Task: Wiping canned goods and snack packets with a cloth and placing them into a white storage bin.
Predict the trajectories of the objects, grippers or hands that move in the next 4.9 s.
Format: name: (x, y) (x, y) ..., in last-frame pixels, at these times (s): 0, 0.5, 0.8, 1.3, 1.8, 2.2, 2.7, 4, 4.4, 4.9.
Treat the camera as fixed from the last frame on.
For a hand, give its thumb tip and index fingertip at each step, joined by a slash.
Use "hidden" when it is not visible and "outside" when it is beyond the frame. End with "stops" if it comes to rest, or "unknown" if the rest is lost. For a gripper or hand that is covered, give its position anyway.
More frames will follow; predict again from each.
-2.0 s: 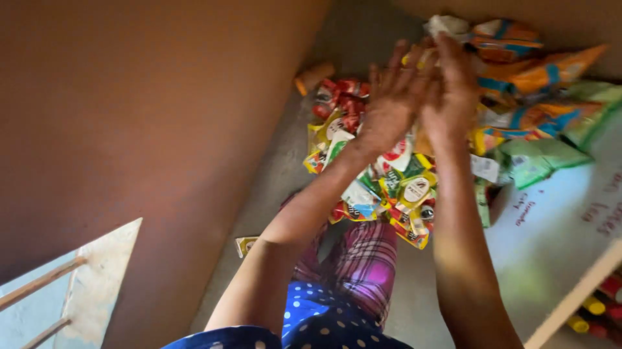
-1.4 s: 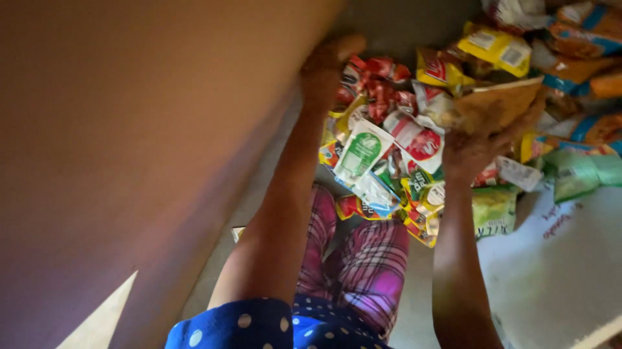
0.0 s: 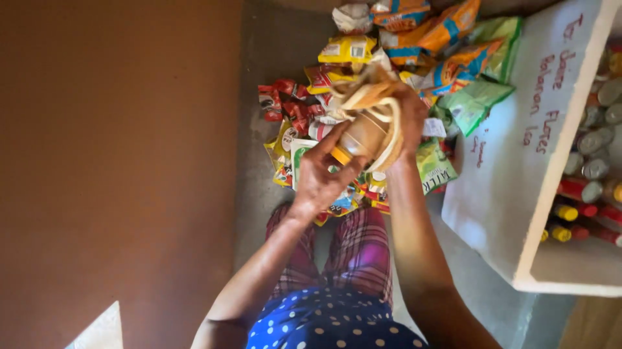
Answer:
tan cloth with cream trim: (377, 105) (363, 120) (355, 128) (393, 124) (385, 128) (417, 114) (428, 127) (430, 144) (429, 136) (419, 99)
jar with orange lid: (358, 139) hidden hidden hidden (357, 90) (373, 116) (387, 130) (428, 111) (419, 86) (438, 94)
left hand: (362, 158)/(349, 120) (336, 102)/(330, 84) (333, 116)/(342, 106) (358, 108)/(359, 66) (358, 89)/(357, 73) (337, 102)/(364, 84) (372, 141)/(363, 93) (382, 123)/(404, 84) (398, 95)/(395, 63) (433, 133)/(414, 68)
right hand: (399, 93)/(388, 89) (388, 132)/(389, 111) (358, 159)/(367, 120) (405, 132)/(411, 101) (362, 156)/(397, 109) (411, 117)/(401, 100) (455, 114)/(436, 104) (433, 160)/(426, 141) (434, 149)/(439, 118) (424, 110)/(426, 98)

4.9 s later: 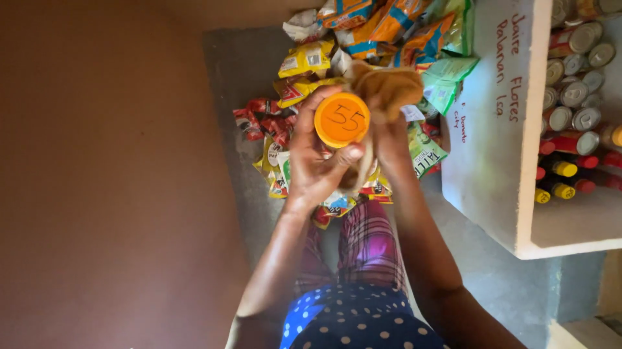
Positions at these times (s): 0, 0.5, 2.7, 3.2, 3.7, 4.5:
tan cloth with cream trim: (386, 92) (366, 72) (358, 83) stops
jar with orange lid: (342, 121) (368, 117) outside (616, 109) hidden hidden
left hand: (354, 153)/(333, 90) (384, 144)/(366, 90) outside (604, 106)/(620, 105) (619, 106)/outside (583, 68)/outside
right hand: (378, 111)/(380, 97) (366, 151)/(398, 92) unknown

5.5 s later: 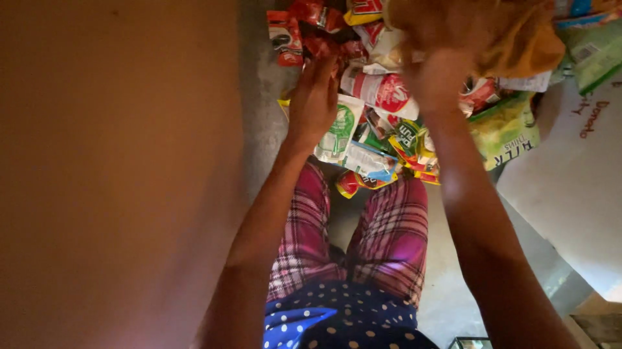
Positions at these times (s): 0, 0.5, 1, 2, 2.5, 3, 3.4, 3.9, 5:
tan cloth with cream trim: (496, 39) (451, 27) (475, 124) (441, 135) (453, 125) (441, 190) (462, 223) (447, 199) (446, 166)
white and green swan vinegar pouch: (338, 128) (345, 115) (336, 121) (352, 163) (389, 204) (414, 267) (448, 244) (466, 238) (406, 178)
left hand: (334, 81)/(333, 50) (366, 143)/(333, 95) (335, 132)/(334, 94) (355, 154)/(355, 125) (389, 183)/(397, 171) (435, 223)/(439, 209) (415, 263)/(428, 234) (410, 289)/(414, 214) (408, 199)/(423, 176)
right hand: (411, 45)/(432, 14) (479, 22)/(491, 5) (497, 165)/(516, 138) (474, 150)/(484, 127) (482, 138)/(474, 122) (472, 215)/(487, 184) (577, 279)/(582, 223) (497, 223)/(484, 181) (443, 202)/(502, 179)

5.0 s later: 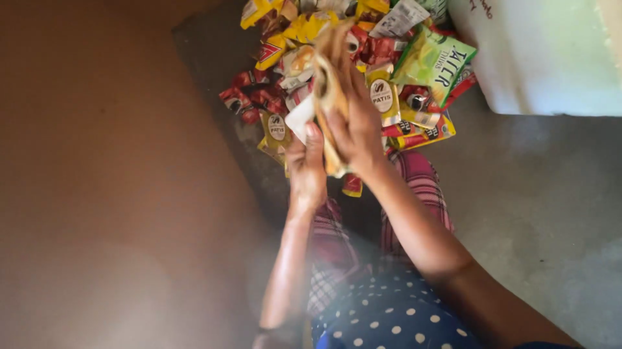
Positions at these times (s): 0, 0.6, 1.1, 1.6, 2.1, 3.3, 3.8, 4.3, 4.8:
tan cloth with cream trim: (332, 97) (344, 119) (361, 74) (370, 79) stops
white and green swan vinegar pouch: (302, 118) (283, 124) (322, 72) outside outside outside outside outside outside
left hand: (311, 130)/(324, 114) (250, 129)/(255, 86) (328, 55)/(328, 53) outside outside outside outside outside outside
right hand: (319, 110)/(334, 66) (320, 135)/(321, 101) (372, 56)/outside outside outside outside outside outside outside

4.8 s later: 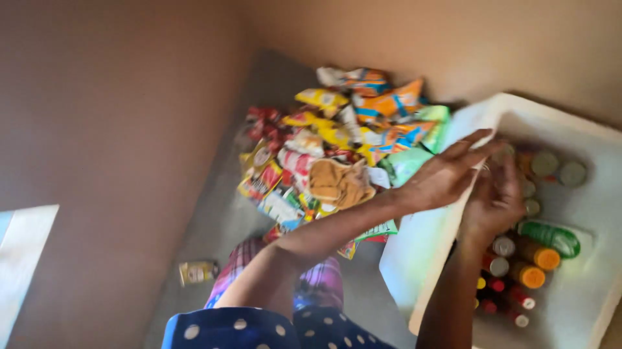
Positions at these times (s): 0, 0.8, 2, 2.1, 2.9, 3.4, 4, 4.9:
tan cloth with cream trim: (340, 183) (343, 182) (259, 164) (264, 173) (401, 145) (381, 136) (331, 141) (377, 154)
yellow patis pouch: (259, 158) (259, 158) hidden hidden (306, 157) (322, 171) (307, 129) (350, 161)
left hand: (475, 174)/(503, 141) (228, 206)/(227, 188) (249, 183)/(255, 174) (247, 182)/(261, 172) (285, 186)/(299, 151) (312, 192)/(322, 155) (323, 150)/(330, 123) (321, 129)/(378, 132)
right hand: (489, 171)/(509, 156) (302, 183)/(309, 166) (232, 178)/(234, 163) (220, 179)/(224, 152) (394, 144)/(381, 127) (375, 137)/(383, 127) (353, 163)/(372, 153) (396, 169)/(413, 146)

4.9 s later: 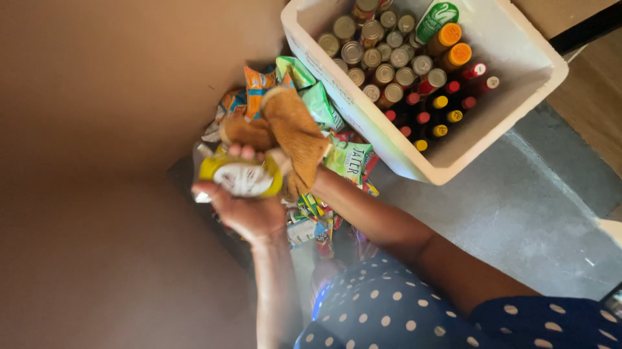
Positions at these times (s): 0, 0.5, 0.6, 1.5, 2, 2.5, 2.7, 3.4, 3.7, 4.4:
tan cloth with cream trim: (287, 134) (299, 150) (299, 150) (299, 150) (299, 150) (299, 150) (299, 150) (299, 150) (299, 150) (308, 155)
yellow patis pouch: (240, 177) (251, 159) (258, 161) (433, 9) (433, 30) (425, 35) (426, 31) (427, 32) hidden hidden
left hand: (190, 193)/(220, 151) (249, 165)/(243, 161) (261, 162)/(255, 154) (421, 8)/(428, 1) (411, 43)/(430, 15) (405, 49)/(418, 14) (400, 47)/(410, 12) (365, 81)/(358, 46) (303, 115)/(285, 87) (278, 252)/(264, 250)
right hand: (271, 143)/(264, 120) (280, 162)/(261, 129) (283, 161)/(265, 130) (443, 11)/outside (447, 31)/(445, 19) (439, 37)/(436, 29) (442, 31)/(439, 25) (447, 24)/(448, 13) (334, 73)/(328, 64) (305, 170)/(300, 136)

